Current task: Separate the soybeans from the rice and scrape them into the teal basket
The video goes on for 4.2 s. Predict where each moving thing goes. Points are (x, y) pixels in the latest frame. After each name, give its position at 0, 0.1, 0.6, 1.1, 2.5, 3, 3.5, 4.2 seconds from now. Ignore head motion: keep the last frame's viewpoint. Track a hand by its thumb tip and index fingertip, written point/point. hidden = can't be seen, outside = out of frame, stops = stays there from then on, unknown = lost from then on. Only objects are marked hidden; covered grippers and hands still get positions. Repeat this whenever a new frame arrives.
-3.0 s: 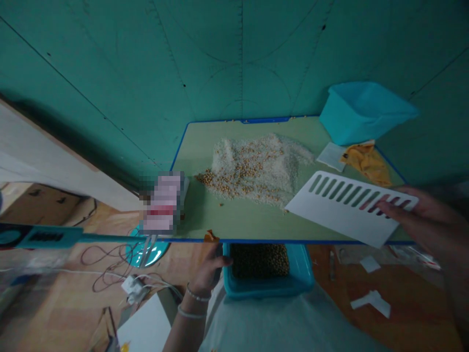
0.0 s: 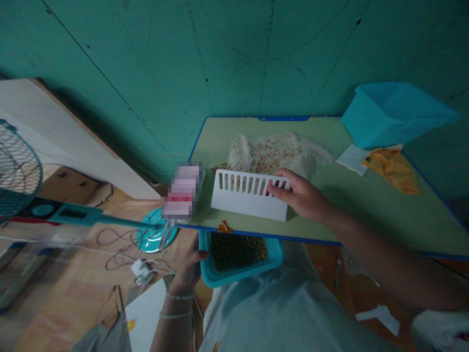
white slotted plastic scraper: (251, 195) (243, 191) (234, 197) (236, 198) (257, 180) (263, 188) (266, 199) (268, 209)
teal basket with soybeans: (240, 256) (239, 256) (229, 258) (226, 256) (252, 260) (257, 260) (260, 260) (263, 259)
left hand: (208, 253)/(210, 225) (206, 253)/(210, 226) (197, 258)/(201, 231) (195, 256)/(198, 228) (215, 260)/(218, 231) (219, 257)/(223, 231) unknown
right hand: (263, 189)/(269, 189) (254, 186)/(260, 187) (245, 191)/(250, 190) (247, 194)/(252, 192) (269, 173)/(274, 169) (275, 184)/(280, 182) (282, 195)/(287, 192) (283, 202)/(288, 201)

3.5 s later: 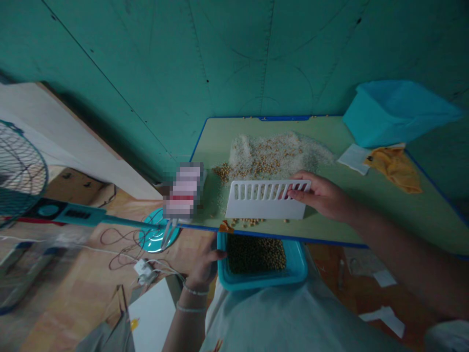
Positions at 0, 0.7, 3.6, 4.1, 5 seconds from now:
white slotted plastic scraper: (267, 198) (269, 209) (248, 191) (243, 197) (242, 201)
teal basket with soybeans: (261, 259) (264, 259) (242, 253) stops
right hand: (283, 195)/(288, 191) (284, 202)/(289, 201) (259, 181)/(266, 179) (253, 185)/(261, 184) (251, 189)/(258, 188)

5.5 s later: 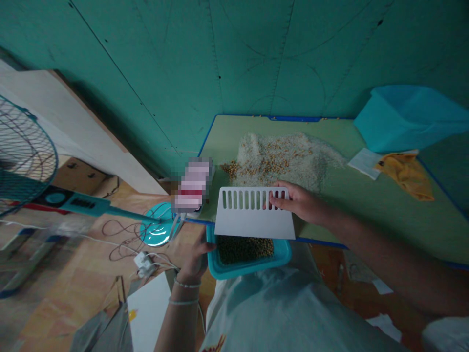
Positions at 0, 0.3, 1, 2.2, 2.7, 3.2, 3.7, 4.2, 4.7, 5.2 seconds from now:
white slotted plastic scraper: (254, 211) (288, 190) (351, 171) (282, 132) (282, 142) (294, 144) (298, 165) (299, 172) (299, 182) (297, 192)
teal basket with soybeans: (248, 251) (256, 252) (265, 262) (278, 257) (280, 259) stops
pile of mixed rice and soybeans: (280, 160) (280, 160) (280, 160) (279, 168) (283, 172) (284, 174) (287, 170) (288, 170) (291, 171) (289, 165)
left hand: (214, 246)/(216, 220) (223, 249)/(227, 222) (231, 257)/(238, 234) (238, 259)/(250, 226) (242, 259)/(251, 225) unknown
right hand: (263, 202)/(269, 201) (305, 180)/(312, 181) (370, 166)/(375, 165) (292, 117)/(289, 117) (294, 133)/(299, 125) (308, 136)/(317, 128) (314, 157)/(322, 150) (317, 167)/(323, 161) (318, 177)/(323, 172) (316, 186)/(321, 179)

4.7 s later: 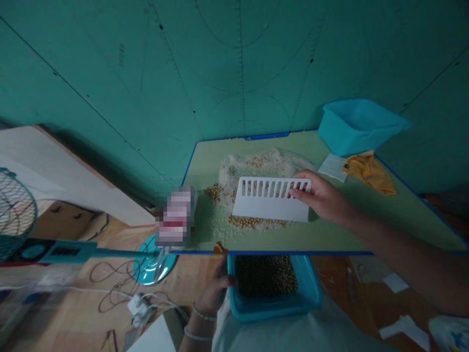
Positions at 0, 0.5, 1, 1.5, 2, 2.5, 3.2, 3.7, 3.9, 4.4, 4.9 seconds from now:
white slotted plastic scraper: (273, 198) (272, 208) (276, 218) (271, 226) (263, 191) (261, 209) (267, 228) (324, 207) (363, 225) (339, 236) (315, 232)
right hand: (286, 192)/(290, 186) (286, 200)/(290, 193) (292, 212)/(295, 208) (285, 219)/(287, 214) (279, 190)/(282, 184) (280, 205)/(279, 202) (288, 222)/(286, 222) (344, 204)/(350, 197) (377, 219)/(388, 211) (356, 230)/(363, 222) (334, 226)/(336, 220)

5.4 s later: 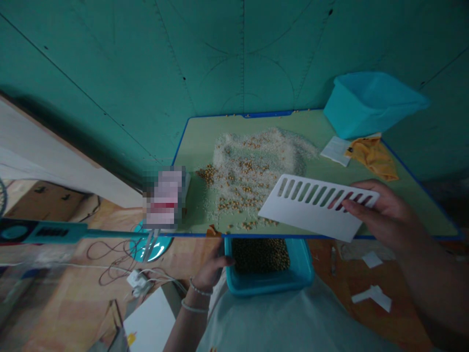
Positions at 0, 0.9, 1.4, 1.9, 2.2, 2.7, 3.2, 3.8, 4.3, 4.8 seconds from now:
white slotted plastic scraper: (319, 206) (318, 212) (316, 211) (315, 210) (313, 213) (312, 215) (310, 215) (306, 216) (284, 207) (277, 210)
teal basket with soybeans: (267, 261) (268, 261) (267, 262) (267, 262) (268, 262) (268, 261) (268, 261) (268, 261) (259, 261) (257, 261)
left hand: (231, 263)/(236, 237) (231, 262)/(237, 236) (232, 262)/(237, 235) (231, 262)/(236, 234) (231, 262)/(236, 235) (232, 262)/(237, 236) (231, 262)/(237, 234) (231, 262)/(236, 237) (223, 264)/(226, 236) (221, 264)/(224, 236)
right hand: (335, 200)/(340, 193) (339, 205)/(342, 199) (336, 204)/(340, 199) (334, 202)/(339, 196) (333, 204)/(335, 199) (333, 205)/(336, 200) (326, 205)/(334, 199) (325, 206)/(331, 199) (298, 196)/(306, 191) (291, 196)/(297, 192)

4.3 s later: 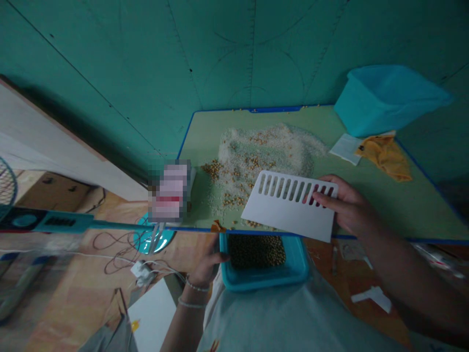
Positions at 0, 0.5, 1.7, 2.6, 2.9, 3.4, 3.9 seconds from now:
white slotted plastic scraper: (291, 204) (284, 208) (275, 212) (286, 179) (264, 181) (255, 186) (267, 194)
teal basket with soybeans: (262, 258) (261, 258) (247, 257) (253, 259) (253, 259) (253, 259) (258, 259)
left hand: (226, 259)/(230, 232) (225, 259)/(228, 232) (213, 256)/(215, 225) (216, 258)/(219, 226) (217, 260)/(220, 228) (217, 260)/(220, 228) (222, 258)/(225, 229)
right hand: (307, 194)/(315, 189) (300, 194)/(305, 190) (289, 201)/(294, 196) (302, 174)/(311, 168) (279, 175)/(286, 166) (267, 180)/(273, 169) (281, 186)/(286, 177)

